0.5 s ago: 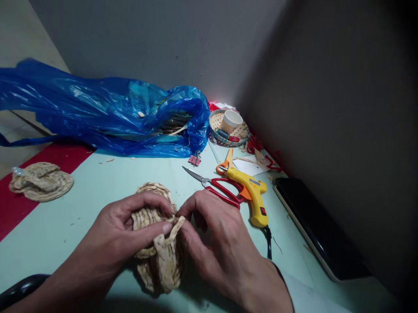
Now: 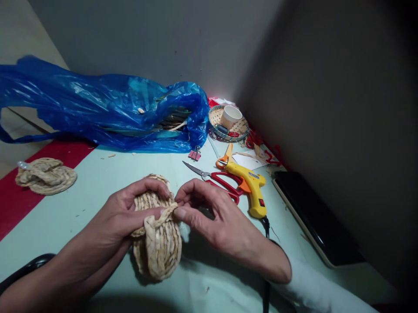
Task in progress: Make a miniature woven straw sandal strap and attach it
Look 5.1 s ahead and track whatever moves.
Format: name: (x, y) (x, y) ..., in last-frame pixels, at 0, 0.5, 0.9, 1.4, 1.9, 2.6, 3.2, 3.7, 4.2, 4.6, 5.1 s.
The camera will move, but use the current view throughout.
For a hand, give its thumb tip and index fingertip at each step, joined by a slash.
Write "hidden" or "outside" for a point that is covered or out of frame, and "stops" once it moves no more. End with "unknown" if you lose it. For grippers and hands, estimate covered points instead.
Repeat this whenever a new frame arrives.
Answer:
miniature woven straw sandal: (157, 230) (157, 229) (162, 225) (160, 219) (161, 220) (146, 221) (159, 213) (173, 188) (165, 172) (184, 187) (196, 211)
left hand: (175, 206)/(166, 195) (173, 206)/(161, 201) (171, 208)/(161, 193) (177, 205)/(165, 198) (176, 208)/(169, 198) (162, 203)/(154, 191) (166, 185)/(165, 177) (146, 170)/(153, 155) (145, 173)/(141, 151) (131, 166)/(130, 156) (168, 197)/(170, 191)
right hand: (171, 211)/(179, 207) (169, 212)/(177, 206) (168, 221)/(184, 203) (177, 218)/(181, 201) (175, 217)/(183, 208) (192, 196)/(195, 210) (192, 188)/(196, 201) (216, 163)/(223, 182) (194, 178)/(190, 169) (213, 168)/(207, 169) (216, 166)/(202, 157)

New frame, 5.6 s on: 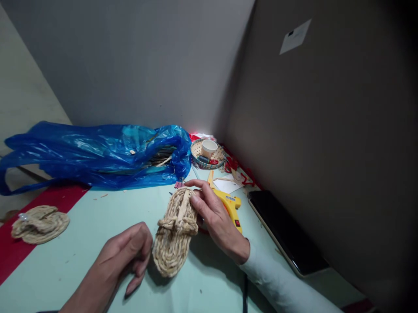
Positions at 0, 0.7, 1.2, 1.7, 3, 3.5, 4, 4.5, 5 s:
miniature woven straw sandal: (176, 230) (153, 223) (156, 230) (163, 220) (155, 228) (152, 229) (151, 229) (142, 229) (141, 230)
left hand: (152, 230)/(148, 258) (161, 233)/(162, 220) (165, 243)/(164, 225) (155, 222)/(164, 217) (152, 229)/(155, 225) (152, 222)/(155, 220) (154, 222)/(155, 223) (134, 212)/(135, 213) (115, 213)/(116, 221)
right hand: (192, 194)/(184, 188) (160, 226)/(158, 228) (167, 226)/(171, 238) (168, 215)/(169, 222) (154, 240)/(155, 234) (168, 223)/(170, 206) (186, 201)/(186, 218) (185, 210)/(200, 223) (181, 209)/(178, 219)

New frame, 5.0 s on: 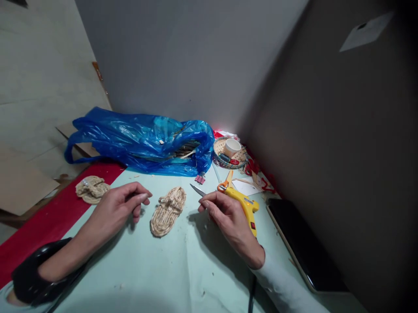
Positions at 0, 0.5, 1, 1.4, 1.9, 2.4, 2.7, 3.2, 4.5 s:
miniature woven straw sandal: (168, 211) (168, 211) (171, 212) (132, 202) (15, 195) (71, 189) (143, 190) (187, 197) (178, 207)
left hand: (150, 193)/(149, 200) (142, 221)/(130, 243) (160, 220)/(158, 216) (123, 215)/(116, 217) (8, 231)/(12, 199) (53, 216)/(64, 192) (133, 205)/(132, 187) (179, 195)/(180, 190) (167, 201)/(167, 212)
right hand: (205, 201)/(200, 209) (197, 215)/(205, 227) (202, 229)/(190, 233) (179, 228)/(179, 203) (112, 265)/(106, 245) (99, 303)/(96, 278) (150, 312)/(146, 275) (197, 256)/(193, 267) (200, 242)/(210, 245)

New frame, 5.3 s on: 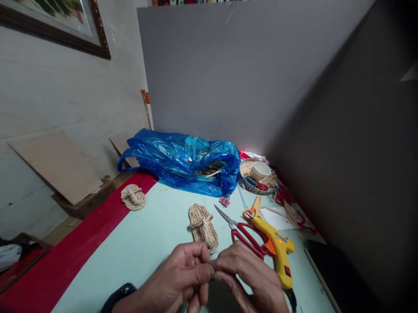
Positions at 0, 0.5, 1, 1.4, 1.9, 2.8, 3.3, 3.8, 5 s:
left hand: (217, 260)/(207, 268) (221, 272)/(210, 283) (227, 297)/(215, 308) (230, 296)/(222, 301) outside outside outside unknown

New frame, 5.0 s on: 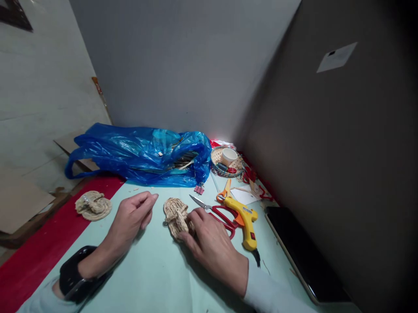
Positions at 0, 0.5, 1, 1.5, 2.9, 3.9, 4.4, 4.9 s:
miniature woven straw sandal: (177, 218) (182, 224) (186, 228) (186, 214) (182, 227) (187, 220) (173, 215) (154, 208)
left hand: (160, 195)/(147, 215) (159, 198)/(158, 201) (178, 215)/(184, 218) (176, 216)/(179, 214) (172, 229)/(173, 239) (180, 229)/(178, 247) unknown
right hand: (182, 234)/(187, 229) (199, 213)/(197, 215) (204, 208)/(200, 204) (203, 207)/(193, 196) (197, 212)/(187, 234) unknown

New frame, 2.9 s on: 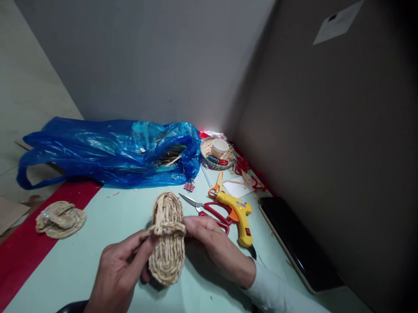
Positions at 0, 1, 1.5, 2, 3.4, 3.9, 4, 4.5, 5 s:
miniature woven straw sandal: (167, 237) (177, 225) (158, 223) (130, 221) (163, 238) (168, 238) (168, 238) (172, 237) (177, 238)
left hand: (157, 239)/(158, 250) (167, 235)/(167, 256) unknown

